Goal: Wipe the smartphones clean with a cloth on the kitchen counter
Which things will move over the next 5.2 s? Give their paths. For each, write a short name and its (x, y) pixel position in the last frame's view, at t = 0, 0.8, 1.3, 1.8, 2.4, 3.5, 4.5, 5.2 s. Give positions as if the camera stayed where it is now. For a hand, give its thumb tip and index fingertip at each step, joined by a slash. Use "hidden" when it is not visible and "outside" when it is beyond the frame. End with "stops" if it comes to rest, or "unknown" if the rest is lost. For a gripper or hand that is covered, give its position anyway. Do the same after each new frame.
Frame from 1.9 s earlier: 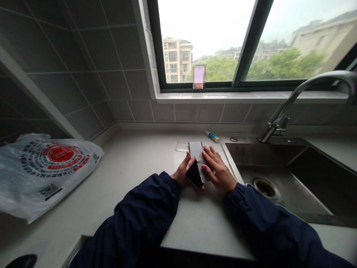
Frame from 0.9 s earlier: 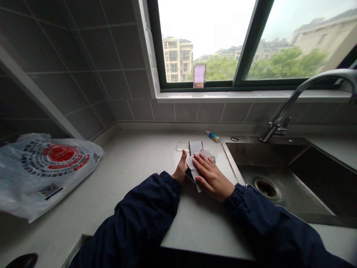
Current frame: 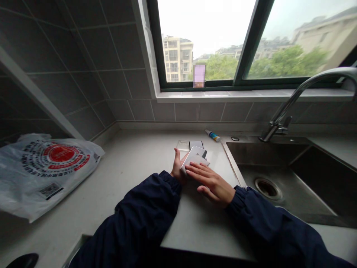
lilac smartphone: (194, 159) (197, 169) (197, 173) (198, 163) (194, 157) (196, 159) (198, 166) (199, 173)
gray cleaning cloth: (195, 163) (201, 164) (203, 165) (196, 165) (195, 162) (193, 167) (199, 168) (199, 164)
left hand: (176, 149)/(199, 151) (184, 150)/(204, 152) (189, 152)/(207, 154) (182, 150)/(204, 154) (176, 148)/(197, 150) (187, 149)/(206, 158) (191, 151)/(206, 154) (192, 153)/(210, 157)
right hand: (197, 191)/(186, 170) (202, 171)/(196, 156) (202, 168)/(201, 150) (193, 187)/(187, 166) (194, 190)/(184, 173) (198, 189)/(188, 172) (214, 163)/(206, 175) (201, 170)/(198, 154)

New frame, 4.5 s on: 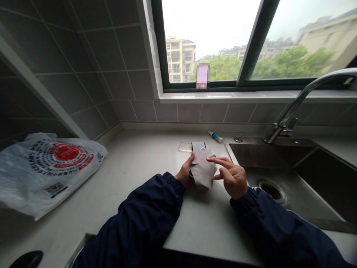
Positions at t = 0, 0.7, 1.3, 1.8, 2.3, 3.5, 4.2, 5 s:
lilac smartphone: (201, 167) (202, 175) (207, 177) (206, 179) (206, 178) (201, 161) (193, 155) (197, 157)
gray cleaning cloth: (203, 169) (203, 165) (209, 162) (203, 169) (204, 168) (204, 154) (198, 161) (193, 165)
left hand: (194, 152)/(210, 155) (195, 154)/(213, 158) (203, 160)/(218, 175) (199, 155)/(217, 163) (199, 156)/(217, 165) (193, 151)/(203, 149) (185, 148)/(197, 146) (183, 150)/(207, 155)
right hand: (218, 165)/(210, 177) (205, 171)/(201, 155) (214, 161)/(210, 151) (205, 171)/(201, 164) (207, 169)/(203, 161) (209, 165)/(208, 151) (202, 177)/(199, 157) (202, 178)/(193, 168)

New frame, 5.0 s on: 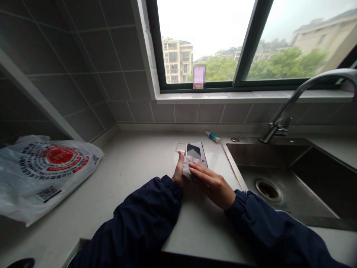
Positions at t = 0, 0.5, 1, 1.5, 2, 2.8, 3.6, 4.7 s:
lilac smartphone: (193, 158) (197, 156) (198, 156) (195, 158) (191, 157) (190, 154) (190, 153) (186, 155)
gray cleaning cloth: (189, 166) (191, 162) (192, 162) (190, 168) (192, 165) (196, 165) (198, 166) (209, 166)
left hand: (180, 151)/(203, 156) (184, 153)/(205, 159) (185, 155)/(203, 157) (179, 152)/(196, 150) (178, 150)/(195, 148) (182, 152)/(197, 149) (182, 150)/(196, 147) (185, 148)/(189, 152)
right hand: (198, 179)/(188, 169) (198, 178)/(189, 165) (196, 178)/(189, 166) (198, 178)/(188, 172) (198, 175)/(192, 162) (202, 171)/(196, 161) (207, 168)/(199, 165) (212, 156)/(209, 157)

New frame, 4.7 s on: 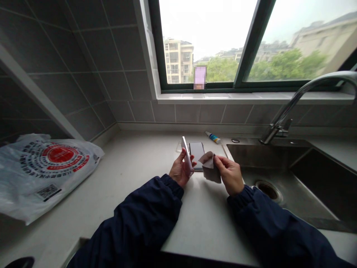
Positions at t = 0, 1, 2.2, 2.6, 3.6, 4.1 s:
lilac smartphone: (187, 155) (199, 165) (202, 175) (204, 179) (198, 165) (192, 157)
gray cleaning cloth: (210, 166) (217, 157) (202, 153) (203, 156) (194, 158) (184, 167)
left hand: (186, 148)/(190, 152) (189, 152)/(205, 153) (193, 154)/(206, 153) (200, 157)/(210, 154) (186, 152)/(204, 154) (172, 149)/(191, 148)
right hand: (213, 156)/(210, 158) (221, 154)/(219, 149) (203, 170)/(208, 150) (202, 171)/(209, 150) (195, 183)/(193, 160) (194, 191)/(186, 172)

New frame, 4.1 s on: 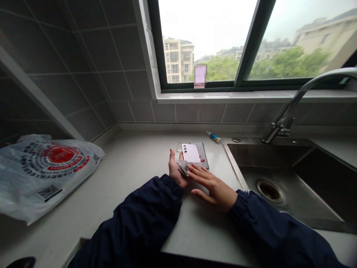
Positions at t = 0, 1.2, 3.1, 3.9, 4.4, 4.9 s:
lilac smartphone: (192, 157) (204, 176) hidden (203, 178) (200, 167) (193, 157)
gray cleaning cloth: (184, 167) (202, 152) (203, 151) (202, 153) (195, 155) (185, 167)
left hand: (172, 149)/(191, 148) (192, 153)/(211, 151) unknown
right hand: (194, 191)/(186, 172) (200, 173)/(206, 151) (203, 170)/(209, 149) (201, 173)/(207, 151) (196, 181)/(197, 157) (193, 194)/(185, 172)

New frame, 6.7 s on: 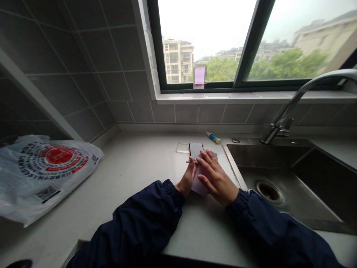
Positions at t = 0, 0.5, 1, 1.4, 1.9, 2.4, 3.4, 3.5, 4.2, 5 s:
lilac smartphone: (202, 179) (201, 167) (193, 157) (195, 158) (200, 163) (201, 167) (202, 178) (202, 178) (204, 175) (198, 165)
gray cleaning cloth: (201, 159) (193, 164) (185, 167) (185, 171) (187, 178) (194, 175) (198, 164) (199, 163) (208, 151) (211, 152)
left hand: (192, 155)/(209, 153) (184, 153)/(206, 156) (173, 149)/(192, 147) (175, 149)/(194, 148) (179, 153)/(199, 152) (183, 153)/(204, 155) (191, 155)/(211, 159) (191, 155)/(211, 159) (197, 157)/(210, 157) (188, 152)/(204, 151)
right hand: (199, 176)/(198, 156) (195, 186)/(189, 169) (193, 194)/(185, 174) (197, 184)/(187, 173) (196, 186)/(190, 180) (197, 184)/(192, 179) (202, 171)/(200, 162) (203, 170)/(201, 161) (212, 162)/(211, 151) (210, 162)/(208, 151)

